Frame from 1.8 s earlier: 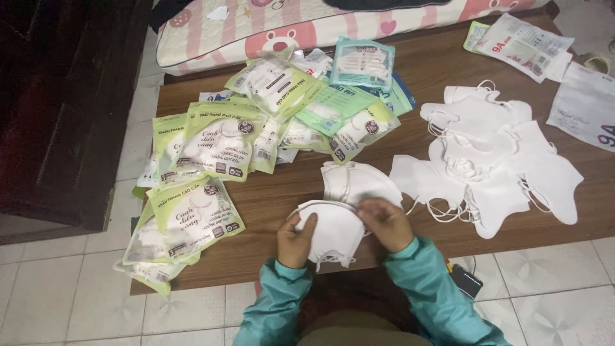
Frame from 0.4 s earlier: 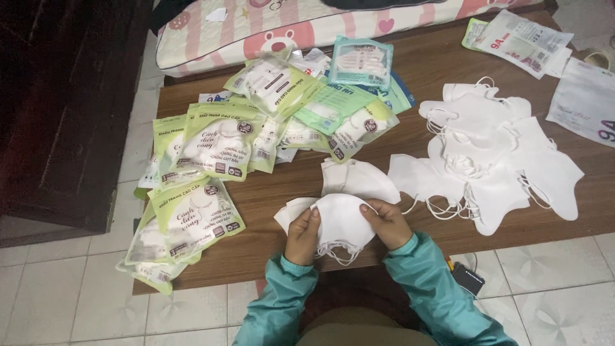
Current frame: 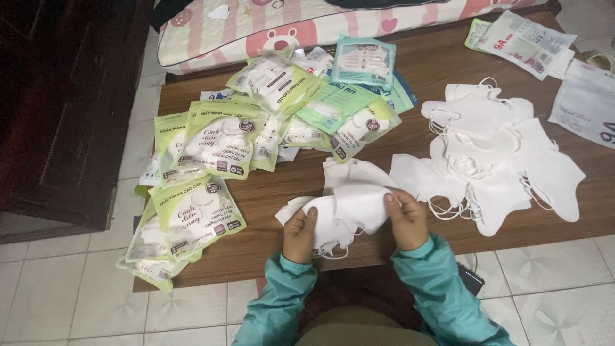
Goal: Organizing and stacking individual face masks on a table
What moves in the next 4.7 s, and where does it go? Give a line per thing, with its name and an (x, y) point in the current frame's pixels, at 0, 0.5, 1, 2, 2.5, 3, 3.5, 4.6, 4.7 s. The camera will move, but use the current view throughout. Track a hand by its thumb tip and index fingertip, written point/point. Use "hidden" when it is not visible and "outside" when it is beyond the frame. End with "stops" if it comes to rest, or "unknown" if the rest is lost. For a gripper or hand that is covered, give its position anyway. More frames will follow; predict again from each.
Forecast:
left hand: (312, 208)/(318, 203) (314, 210)/(320, 207) (297, 209)/(301, 201) (309, 213)/(303, 194) (303, 211)/(307, 202) (327, 216)/(320, 205) (309, 213)/(309, 204) (298, 213)/(300, 213) (297, 211)/(298, 212)
right hand: (390, 194)/(383, 190) (351, 208)/(352, 199) (379, 191)/(381, 185) (375, 190)/(387, 172) (396, 179)/(399, 174) (350, 212)/(349, 205) (380, 190)/(389, 173) (363, 190)/(375, 174) (362, 189)/(376, 176)

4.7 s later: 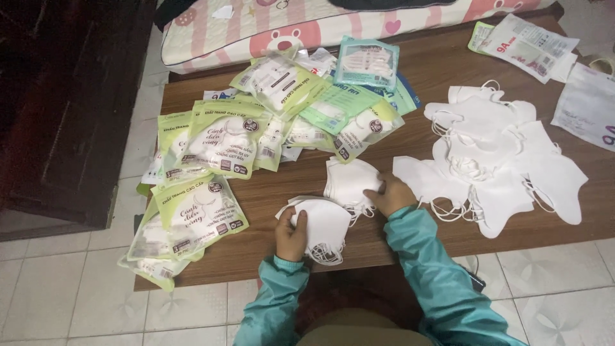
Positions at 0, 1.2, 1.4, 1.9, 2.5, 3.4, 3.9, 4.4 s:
stack of white face masks: (323, 225) (360, 222) (366, 220) (366, 225) (362, 227) (344, 240) (328, 231) (336, 231)
small pile of white face masks: (353, 181) (363, 167) stops
black smartphone: (474, 282) (474, 282) (474, 282) (486, 280) (484, 284) (477, 288) (479, 268) (478, 279)
left hand: (300, 212)/(301, 213) (346, 214)/(348, 206) (349, 209)/(351, 204) (351, 211)/(352, 210) (350, 213)/(352, 214) (330, 234)/(327, 215) (310, 223)/(309, 213) (322, 224)/(319, 208)
right hand: (366, 190)/(379, 178) (410, 251)/(415, 246) (478, 291)/(489, 287) (460, 292)/(486, 300) (453, 289)/(481, 288) (454, 304)/(477, 310) (444, 243)/(464, 240) (475, 273)/(479, 269)

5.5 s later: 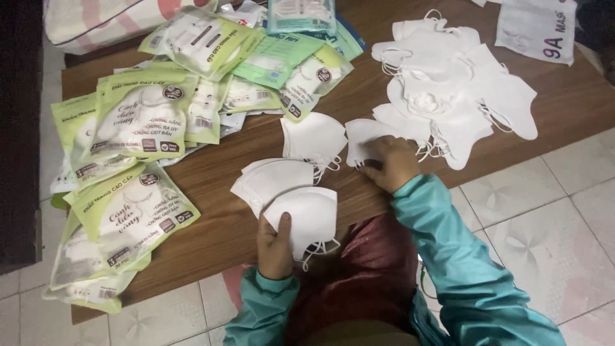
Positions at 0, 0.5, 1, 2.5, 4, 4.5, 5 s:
stack of white face masks: (304, 217) (319, 226) (313, 224) (324, 202) (317, 197) stops
white folded face mask: (365, 139) (362, 157) (317, 217) hidden hidden hidden hidden
left hand: (283, 212)/(278, 198) (300, 218)/(275, 193) (296, 221)/(280, 203) (310, 192)/(309, 187) (301, 180)/(296, 170) (299, 186)/(301, 175) (289, 181)/(298, 174)
right hand: (363, 167)/(364, 147) (366, 178)/(368, 167) (337, 217)/(330, 206) (354, 187)/(356, 178) (337, 189)/(330, 181) (374, 151)/(376, 139) (367, 175)/(364, 173)

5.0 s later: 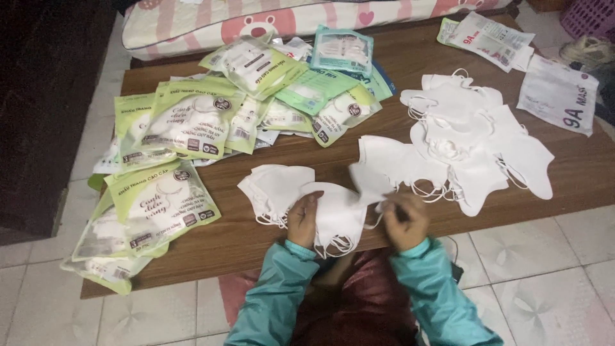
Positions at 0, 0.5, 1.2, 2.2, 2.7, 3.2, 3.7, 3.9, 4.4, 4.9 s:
white folded face mask: hidden hidden hidden hidden (381, 155) (382, 156) (375, 167) (339, 207) hidden hidden
white folded face mask: hidden hidden hidden hidden hidden hidden (412, 163) (412, 163) (409, 160) (386, 178)
left hand: (311, 197)/(321, 193) (320, 202)/(313, 184) (318, 199)/(320, 190) (322, 202)/(322, 188) (315, 196)/(315, 186) (322, 201)/(326, 194) (323, 198)/(327, 194) (317, 197)/(322, 196) (321, 202)/(311, 183) (324, 200)/(328, 195)
right hand: (388, 203)/(384, 201) (384, 182)/(389, 175) (389, 191)/(390, 186) (385, 171)/(385, 164) (351, 224)/(348, 219) (387, 175)/(388, 165) (389, 185)/(390, 179) (356, 220)/(353, 214) (405, 180)/(410, 171) (389, 195)/(389, 194)

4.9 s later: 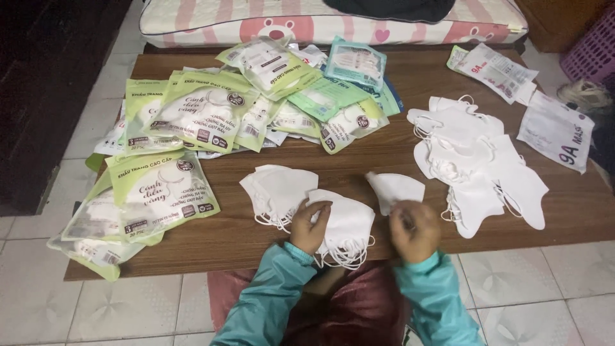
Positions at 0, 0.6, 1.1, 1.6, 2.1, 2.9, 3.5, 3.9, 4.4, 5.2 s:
stack of white face masks: (342, 225) (346, 224) (346, 226) (345, 224) (308, 221) (335, 231) (333, 231) (337, 228) stops
white folded face mask: (396, 190) (396, 189) (388, 188) (349, 217) hidden hidden hidden hidden hidden hidden
bunch of white face masks: hidden hidden hidden hidden (349, 222) (370, 198) stops
left hand: (329, 206)/(332, 202) (328, 207)/(329, 205) (327, 202)/(329, 209) (332, 211)/(332, 207) (277, 224)/(274, 203) (317, 218)/(311, 204) (317, 216)/(321, 209) (323, 218)/(314, 207) (319, 220)/(324, 212) (321, 223)/(326, 212)
right hand: (394, 208)/(395, 207) (386, 208)/(394, 195) (392, 205)/(398, 202) (361, 234)/(361, 223) (319, 263)/(330, 231) (389, 199)/(405, 182) (418, 191)/(416, 190) (361, 220)/(360, 215) (394, 202)/(410, 186) (364, 214)/(371, 199)

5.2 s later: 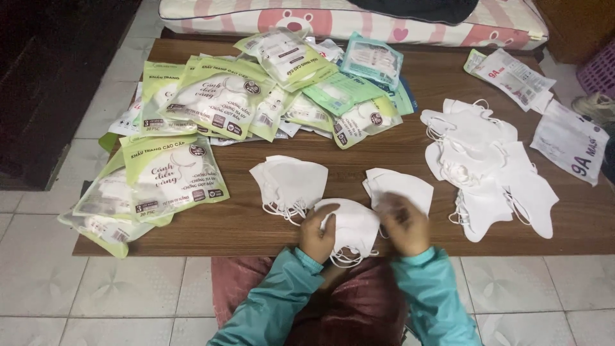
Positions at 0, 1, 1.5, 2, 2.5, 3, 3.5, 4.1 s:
right hand: (376, 209)/(384, 196) (404, 198)/(408, 195) (405, 192)/(424, 184) (409, 190)/(426, 178) (377, 211)/(384, 204) (402, 200)/(424, 187) (421, 195)/(429, 192) (370, 216)/(378, 212)

